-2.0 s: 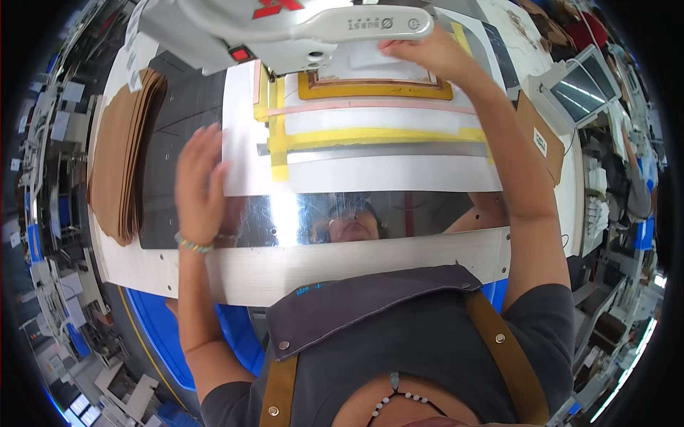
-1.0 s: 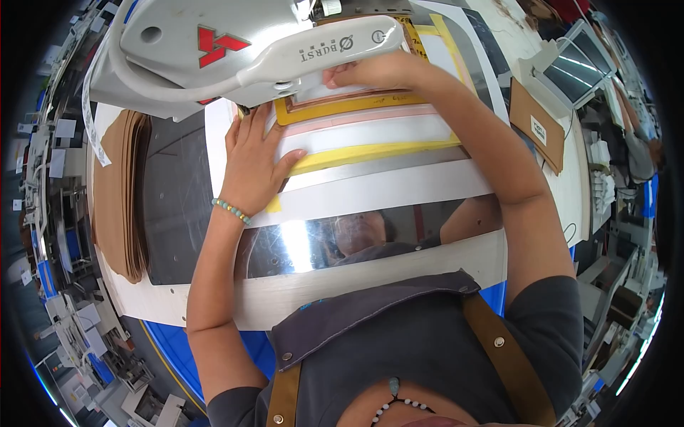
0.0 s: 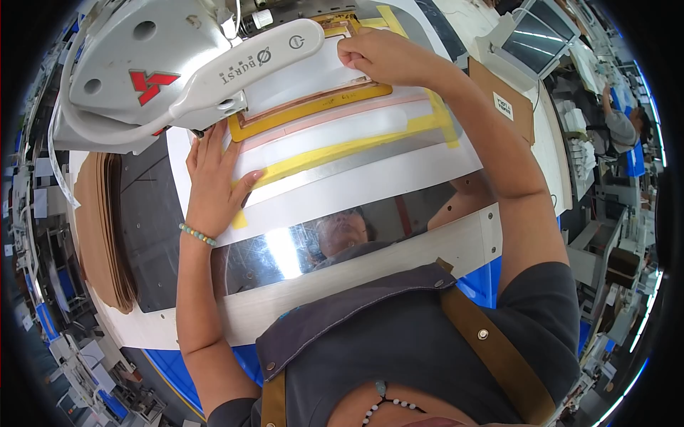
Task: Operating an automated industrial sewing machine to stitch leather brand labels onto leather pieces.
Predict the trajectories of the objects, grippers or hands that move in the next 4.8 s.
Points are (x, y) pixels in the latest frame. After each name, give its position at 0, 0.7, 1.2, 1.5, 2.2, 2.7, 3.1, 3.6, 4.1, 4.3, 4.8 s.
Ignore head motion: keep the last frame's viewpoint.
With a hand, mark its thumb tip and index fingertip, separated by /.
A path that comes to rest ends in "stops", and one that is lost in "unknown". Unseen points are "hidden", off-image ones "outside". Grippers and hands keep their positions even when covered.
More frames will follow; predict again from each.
white backing strip: (299, 80) (294, 81) (294, 84) (302, 82) (318, 77) (318, 77) (318, 77) (318, 77) (318, 77) (318, 77) hidden
large brown panel: (94, 226) (94, 226) (94, 226) (94, 226) (94, 226) (98, 229) (104, 228) (158, 203) (169, 188) (188, 167) (283, 93)
left hand: (256, 171)/(236, 138) (258, 171)/(237, 137) (264, 168)/(243, 132) (267, 166)/(246, 130) (144, 163)/(135, 150) (105, 193)/(105, 191) (126, 206)/(126, 201) (190, 230)/(188, 211) (154, 280)/(149, 265) (148, 254)/(145, 240) (195, 168)/(199, 150)
right hand: (356, 65)/(361, 68) (357, 75)/(358, 77) (338, 59)/(315, 65) (293, 95)/(256, 112) (409, 63)/(381, 57) (409, 62)/(387, 57) (403, 61)/(380, 56) (266, 169)/(250, 167) (251, 170)/(249, 171) (281, 157)/(278, 156) (402, 113)/(392, 104)

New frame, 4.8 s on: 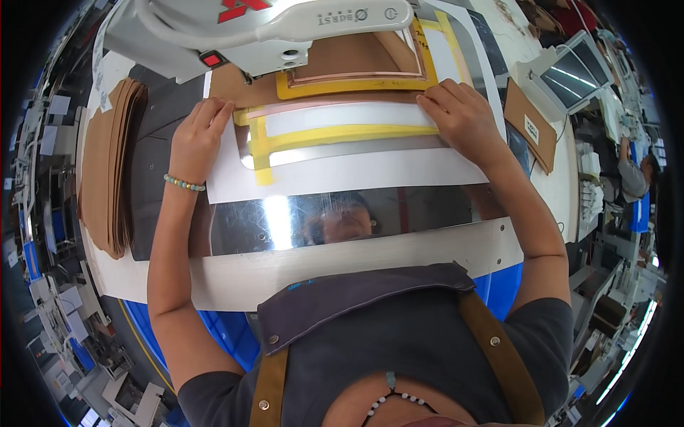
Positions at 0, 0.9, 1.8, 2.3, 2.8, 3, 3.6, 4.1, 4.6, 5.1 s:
large brown panel: (326, 62) (369, 60) (337, 63) (352, 57) (395, 71) stops
brown patch with brand label: (530, 127) (530, 127) (530, 127) (530, 127) (530, 127) (521, 123) (359, 44) (332, 59) stops
left hand: (216, 122)/(225, 105) (251, 137)/(254, 104) (254, 132)/(250, 105) (247, 135)/(249, 107) (231, 135)/(236, 109) (232, 136)/(237, 108) (234, 121)/(243, 91) (249, 90)/(256, 77) (258, 70)/(267, 53) (271, 64)/(278, 46)
right hand: (432, 111)/(424, 100) (449, 125)/(456, 94) (459, 119)/(459, 90) (453, 121)/(457, 91) (538, 113)/(543, 104) (520, 126)/(525, 128) (363, 32)/(347, 31) (334, 50)/(324, 48) (339, 50)/(325, 48) (326, 64)/(314, 59)

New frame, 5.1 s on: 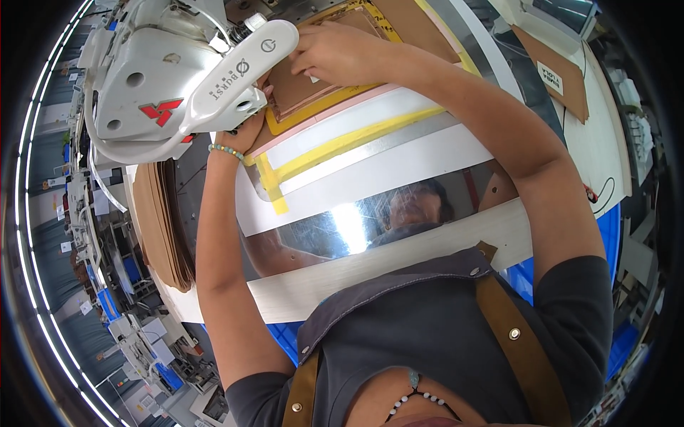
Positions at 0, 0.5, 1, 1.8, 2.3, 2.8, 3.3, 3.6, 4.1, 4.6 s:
brown patch with brand label: (317, 68) (328, 62) (329, 59) (328, 56) (338, 93) (356, 117) (354, 117) (355, 118) (353, 118) (344, 121)
left hand: (267, 90)/(267, 71) (259, 99)/(263, 82) (252, 95)/(256, 76) (254, 100)/(255, 80) (231, 123)/(233, 118) (260, 152)/(266, 138) (316, 144)/(319, 114) (316, 144)/(320, 113) (327, 138)/(328, 107) (325, 137)/(322, 108)
right hand: (313, 73)/(301, 73) (318, 93)/(293, 105) (317, 93)/(291, 104) (307, 84)/(288, 90) (310, 85)/(288, 95) (320, 106)/(300, 117) (427, 83)/(399, 70) (421, 88)/(392, 72) (419, 85)/(383, 68) (410, 88)/(376, 74)

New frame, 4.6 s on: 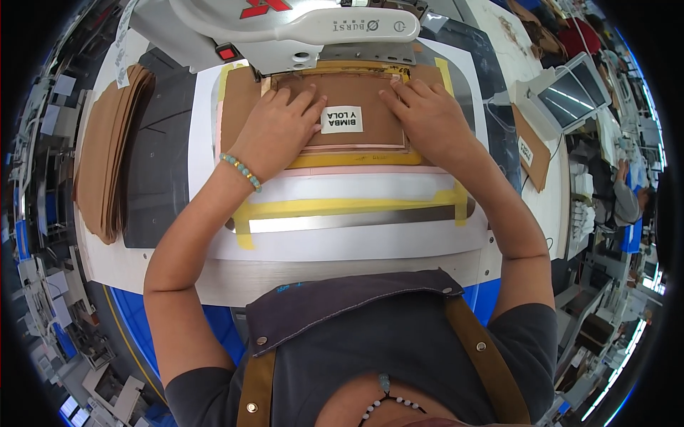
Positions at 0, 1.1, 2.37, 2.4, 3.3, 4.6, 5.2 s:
brown patch with brand label: (341, 118) (268, 119) (255, 103) (255, 102) (244, 102) (245, 85) (245, 85)
white backing strip: (342, 188) (342, 188) (342, 188) (342, 188) (342, 188) (342, 188) (296, 126)
left hand: (313, 126)/(322, 99) (308, 122)/(314, 100) (257, 174)/(274, 144) (256, 173)/(274, 144) (275, 134)/(289, 113) (171, 101)/(165, 84) (194, 87)/(205, 82)
right hand: (406, 115)/(384, 91) (332, 111)/(328, 98) (301, 147)/(290, 135) (301, 147)/(290, 135) (394, 103)/(381, 91) (339, 147)/(316, 136) (303, 137)/(303, 130)

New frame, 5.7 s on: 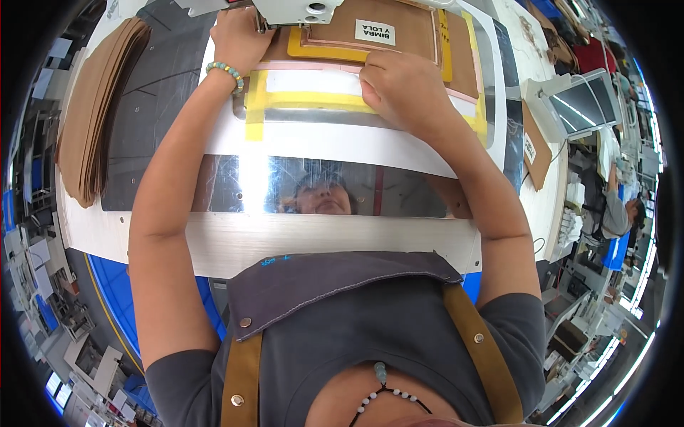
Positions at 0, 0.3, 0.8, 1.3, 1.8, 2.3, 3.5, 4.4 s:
large brown panel: (363, 37) (298, 25) (135, 237) (166, 287) hidden hidden hidden hidden
brown patch with brand label: (375, 32) (310, 20) (137, 254) (168, 291) hidden hidden hidden hidden
white backing strip: (353, 84) (364, 48) (369, 84) (365, 77) (400, 31) (346, 36) (371, 39) (367, 36)
left hand: (260, 30)/(254, 22) (195, 15)/(195, 24) (114, 306)/(112, 305) (171, 323)/(163, 331) (180, 122)/(187, 97) (322, 156)/(345, 118) (303, 99)/(290, 56) (301, 95)/(292, 54)
right hand: (371, 84)/(373, 82) (385, 68)/(383, 66) (388, 77)/(381, 68) (379, 74)/(375, 68) (416, 28)/(409, 34) (361, 43)/(358, 41) (422, 56)/(422, 55) (436, 40)/(434, 45)

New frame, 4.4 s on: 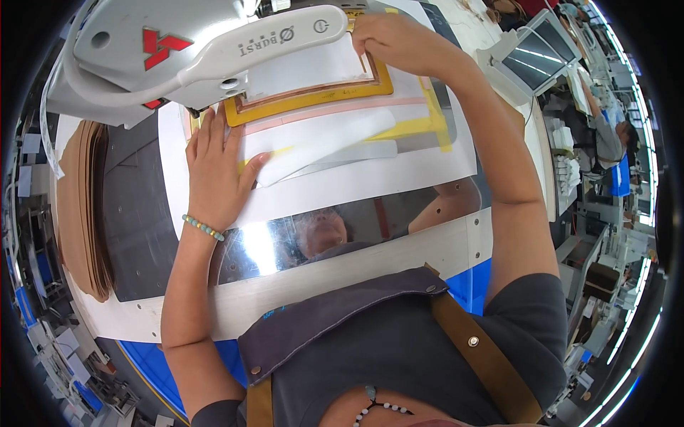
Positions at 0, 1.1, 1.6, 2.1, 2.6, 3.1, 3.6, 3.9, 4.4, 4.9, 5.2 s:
large brown panel: (75, 208) (74, 213) (101, 201) (145, 180) (179, 150) (302, 70) (311, 70) (309, 70) (301, 73) stops
left hand: (258, 152)/(237, 115) (83, 176)/(84, 175) (138, 198)/(136, 191) (163, 239)/(159, 222) (137, 231)/(135, 215) (211, 148)/(224, 123) (211, 163)/(215, 129) (207, 164)/(209, 130) (219, 164)/(215, 135) (201, 168)/(204, 137) (199, 167)/(201, 136)
right hand: (367, 50)/(368, 55) (413, 53)/(400, 51) (369, 79)/(356, 76) (241, 162)/(228, 158) (283, 145)/(282, 143) (423, 107)/(421, 103) (411, 127)/(416, 93) (414, 124)/(418, 92) (419, 122)/(415, 92) (409, 127)/(408, 98) (502, 104)/(504, 94)

